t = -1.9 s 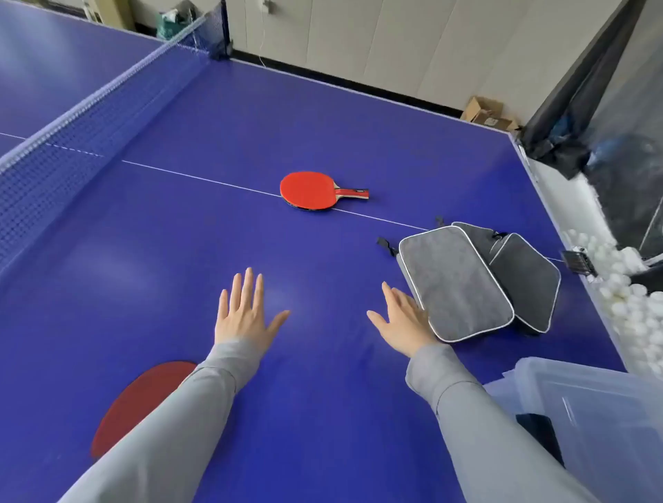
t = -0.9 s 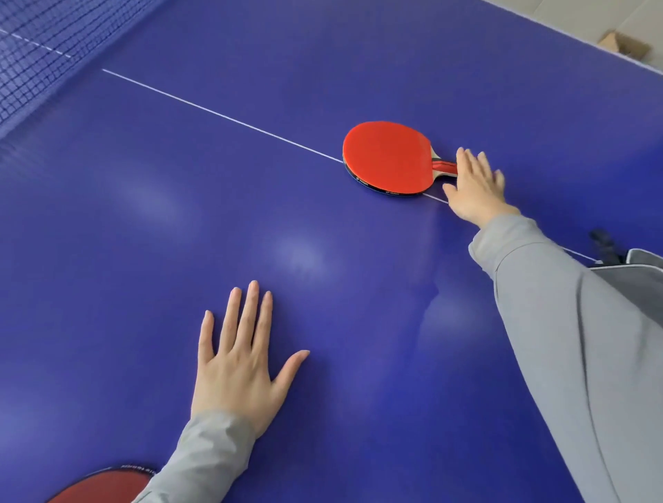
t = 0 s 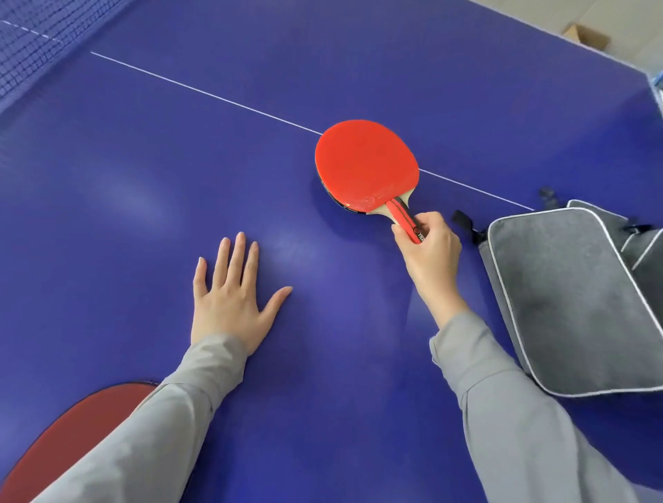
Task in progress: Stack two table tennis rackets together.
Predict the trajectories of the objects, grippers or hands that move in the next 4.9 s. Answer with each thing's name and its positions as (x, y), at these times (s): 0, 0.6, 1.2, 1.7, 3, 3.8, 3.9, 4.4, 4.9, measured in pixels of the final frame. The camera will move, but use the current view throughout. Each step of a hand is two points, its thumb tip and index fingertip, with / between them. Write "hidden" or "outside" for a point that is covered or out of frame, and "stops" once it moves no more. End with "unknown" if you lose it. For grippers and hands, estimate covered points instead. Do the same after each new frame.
bright red racket with red and black handle: (373, 176) (351, 375) outside outside outside (70, 452) (3, 427) outside outside
dark red racket with gray and black handle: (73, 441) (73, 441) (136, 457) (155, 480) hidden hidden hidden hidden hidden
left hand: (284, 285)/(249, 244) (154, 409)/(156, 348) outside outside outside outside outside outside outside
right hand: (397, 224)/(412, 226) (331, 475)/(352, 466) outside outside outside outside outside outside outside

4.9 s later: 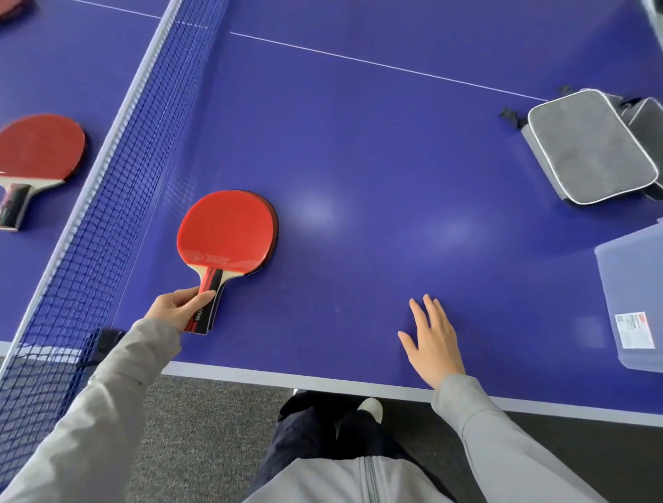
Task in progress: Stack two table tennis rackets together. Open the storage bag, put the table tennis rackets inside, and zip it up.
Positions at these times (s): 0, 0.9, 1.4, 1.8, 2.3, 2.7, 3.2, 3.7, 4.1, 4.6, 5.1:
gray zippered racket bag with white piping: (590, 146) (590, 146) (590, 146) (590, 146) (590, 146) (590, 146) (590, 146) (590, 146) (638, 129) outside outside
left hand: (210, 290)/(211, 286) (291, 298)/(263, 279) (415, 298)/(400, 252) (538, 285)/(515, 236) (652, 248)/(612, 200) outside/(660, 173) outside/(661, 210) outside outside outside outside
right hand: (401, 329)/(414, 299) (411, 327)/(425, 296) (500, 338)/(523, 309) (638, 342)/outside outside outside outside (628, 152)/(637, 153) outside outside outside

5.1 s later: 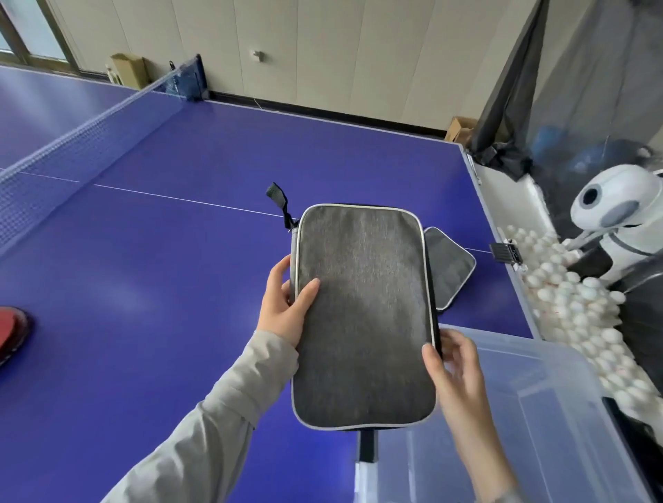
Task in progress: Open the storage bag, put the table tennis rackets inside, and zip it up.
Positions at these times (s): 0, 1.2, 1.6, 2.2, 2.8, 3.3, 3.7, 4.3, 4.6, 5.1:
gray zippered racket bag with white piping: (363, 315) (59, 349) (41, 338) (63, 301) (81, 285) (81, 290) (119, 322) (113, 331) (116, 353) (155, 384)
left hand: (315, 280)/(301, 255) (62, 318)/(73, 274) (4, 291)/outside outside (9, 270)/outside (17, 280)/outside (39, 289)/(30, 277) (110, 345)/(127, 329) (83, 350)/(99, 340) (38, 386)/(50, 359)
right hand: (423, 346)/(433, 332) (122, 269)/(114, 265) (164, 279)/(152, 275) (136, 315)/(127, 318) (79, 373)/(64, 377) (14, 377)/(6, 382) (160, 330)/(155, 326) (82, 352)/(54, 351) (93, 365)/(89, 357) (217, 415)/(224, 413)

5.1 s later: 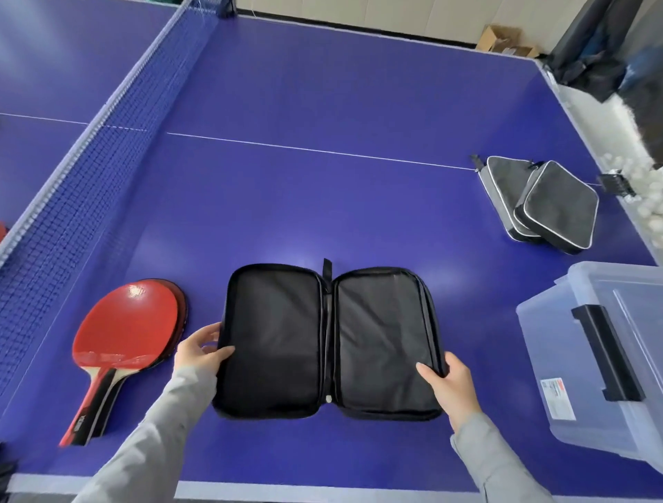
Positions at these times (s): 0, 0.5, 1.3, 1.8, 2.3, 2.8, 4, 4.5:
bright red racket with red and black handle: (120, 338) (120, 338) (120, 338) (121, 336) (132, 331) (291, 303) (378, 323) (381, 324)
left hand: (231, 355)/(230, 329) (236, 348)/(231, 326) (129, 394)/(78, 379) (119, 404)/(100, 406) (135, 393)/(117, 409) (293, 364)/(284, 375) (396, 376)/(378, 377) (266, 371)/(226, 370)
right hand: (417, 366)/(421, 364) (407, 369)/(429, 359) (405, 377)/(423, 351) (407, 379)/(420, 352) (407, 383)/(423, 350) (407, 384)/(423, 352) (412, 392)/(422, 357) (433, 391)/(442, 361)

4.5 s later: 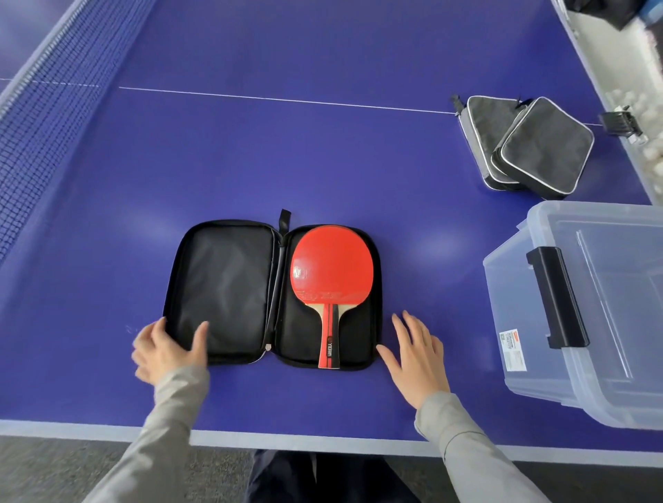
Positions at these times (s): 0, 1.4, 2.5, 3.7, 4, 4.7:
gray zippered racket bag with white piping: (273, 295) (337, 298) (348, 301) (316, 244) stops
left hand: (206, 324)/(166, 324) (314, 315)/(291, 293) (330, 291)/(313, 285) (309, 249)/(282, 264) (303, 252)/(275, 267) (297, 249)/(269, 255)
right hand: (381, 343)/(396, 315) (369, 305)/(385, 304) (389, 301)/(404, 291) (336, 318)/(349, 322) (346, 322)/(345, 333) (387, 317)/(392, 324)

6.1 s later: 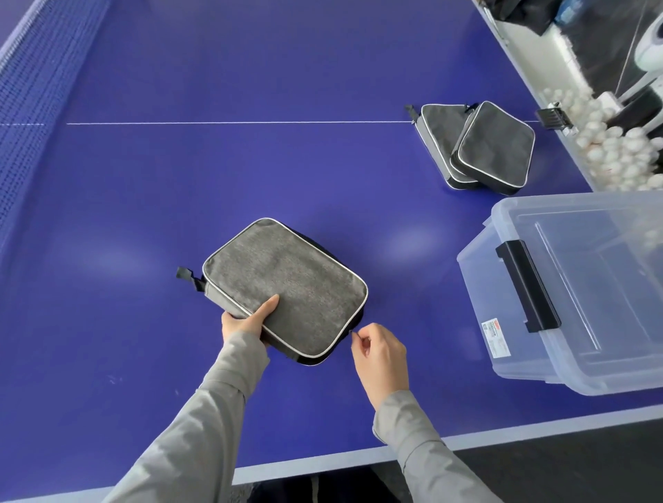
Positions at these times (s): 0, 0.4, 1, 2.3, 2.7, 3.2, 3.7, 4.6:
gray zippered racket bag with white piping: (286, 288) (282, 299) (283, 295) (286, 303) (287, 303) (294, 304) (297, 287) (269, 279)
left hand: (278, 294)/(253, 304) (291, 333)/(246, 305) (337, 353)/(334, 298) (295, 308)/(270, 286) (246, 292)/(223, 310) (254, 287)/(229, 289) (261, 272)/(241, 243) (272, 277)/(266, 229)
right hand: (354, 339)/(363, 347) (346, 355)/(352, 362) (349, 351)/(359, 358) (332, 265)/(331, 266) (333, 268)/(330, 268) (346, 276)/(343, 276) (363, 236)/(358, 234) (339, 206)/(334, 205)

